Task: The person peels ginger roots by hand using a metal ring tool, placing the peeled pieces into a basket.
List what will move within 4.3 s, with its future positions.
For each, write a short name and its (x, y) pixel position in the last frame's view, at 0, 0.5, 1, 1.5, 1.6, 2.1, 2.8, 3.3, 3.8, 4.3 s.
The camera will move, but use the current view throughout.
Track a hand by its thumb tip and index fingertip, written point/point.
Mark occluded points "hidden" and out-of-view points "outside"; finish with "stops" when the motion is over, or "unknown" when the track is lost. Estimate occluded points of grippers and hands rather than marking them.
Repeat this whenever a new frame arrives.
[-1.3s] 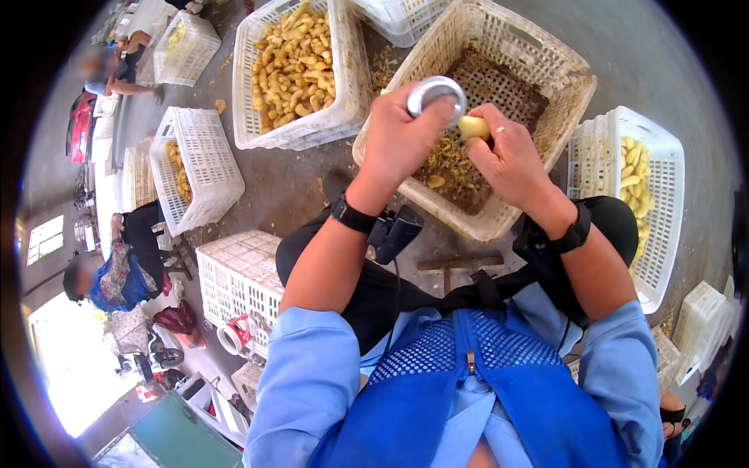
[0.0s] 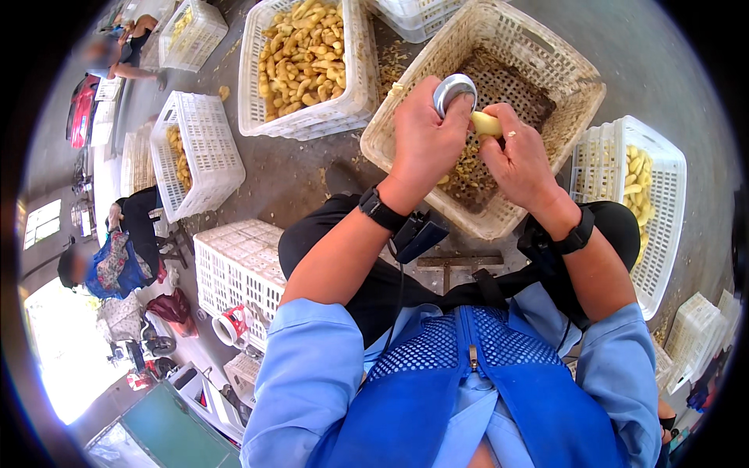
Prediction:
round metal ring peeler: (455, 95) (443, 98) (448, 94) (456, 101) (457, 100) (470, 102) (467, 100) (485, 116) (458, 98) (465, 115)
left hand: (465, 101)/(462, 98) (454, 104)/(449, 103) (463, 97)/(458, 97) (472, 105)/(469, 102) (474, 105)/(470, 102) (480, 105)/(477, 104) (480, 108)/(476, 105) (493, 125)/(482, 120) (472, 105)/(468, 104) (482, 120)/(472, 119)
right hand: (486, 136)/(484, 123) (490, 132)/(484, 131) (488, 124)/(474, 121) (490, 129)/(474, 109) (490, 135)/(473, 116) (495, 148)/(477, 138) (481, 134)/(487, 149) (486, 144)/(486, 159) stops

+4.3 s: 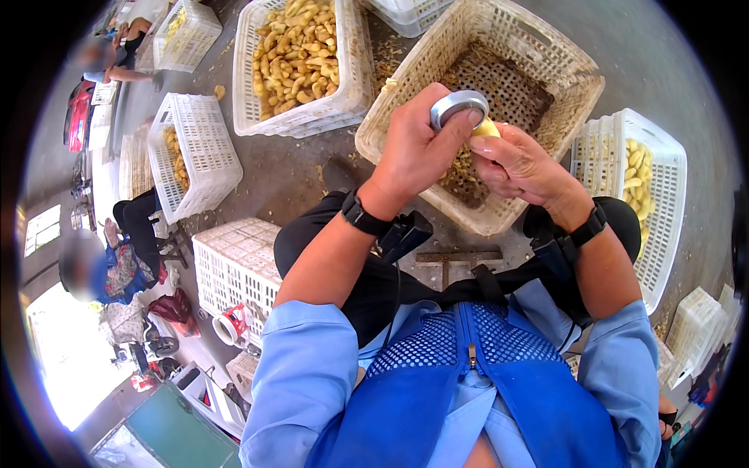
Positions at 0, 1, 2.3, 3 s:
round metal ring peeler: (459, 110) (475, 116) (476, 110) (450, 101)
left hand: (476, 115)/(466, 115) (484, 124)/(471, 122) (480, 113)/(478, 106) (464, 105)/(456, 106)
right hand: (475, 140)/(479, 153) (466, 155)/(472, 146) (482, 129)/(478, 141) (466, 136)/(469, 128)

